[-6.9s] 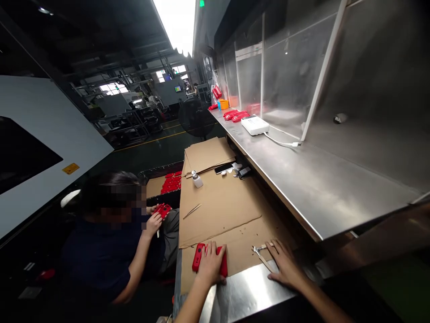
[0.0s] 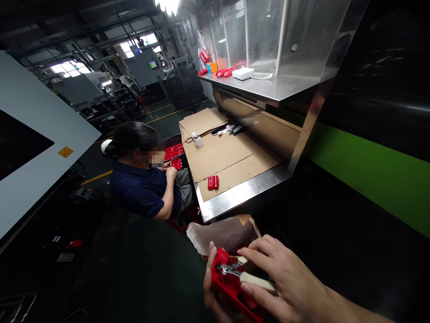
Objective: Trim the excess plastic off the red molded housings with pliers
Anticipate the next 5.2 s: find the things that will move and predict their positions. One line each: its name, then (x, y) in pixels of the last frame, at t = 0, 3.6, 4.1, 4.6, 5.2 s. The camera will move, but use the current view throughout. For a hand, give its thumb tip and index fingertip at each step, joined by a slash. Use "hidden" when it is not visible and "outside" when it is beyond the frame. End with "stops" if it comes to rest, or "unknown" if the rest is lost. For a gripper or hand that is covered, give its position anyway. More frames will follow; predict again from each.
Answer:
red molded plastic housing: (232, 285) hidden (233, 320) (236, 319) (245, 297)
cream-handled cutting pliers: (243, 273) (234, 301) (232, 301) (236, 298) (251, 279)
right hand: (245, 289)/(236, 261) (243, 305)/(236, 275) (240, 309)/(233, 275) (241, 312)/(236, 278) outside/(248, 271)

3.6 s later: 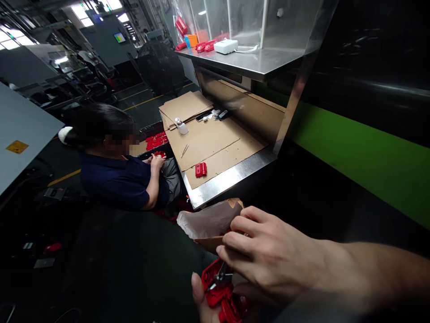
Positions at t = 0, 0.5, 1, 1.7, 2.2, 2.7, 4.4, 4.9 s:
red molded plastic housing: hidden (223, 292) (225, 291) (233, 270) (227, 273) (221, 276) (205, 147) (205, 148)
cream-handled cutting pliers: (222, 276) (220, 276) (223, 273) (238, 254) (247, 259) (297, 200) hidden hidden
right hand: (230, 278)/(223, 252) (227, 282)/(221, 253) (228, 285)/(224, 255) (240, 292)/(235, 247) (238, 278)/(244, 271) (296, 206)/(294, 201) unknown

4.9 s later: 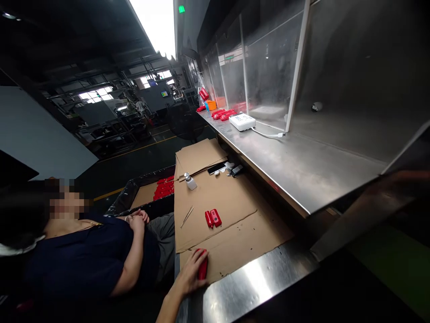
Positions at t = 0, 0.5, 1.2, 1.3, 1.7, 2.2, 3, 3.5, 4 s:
left hand: (207, 285)/(208, 251) outside unknown

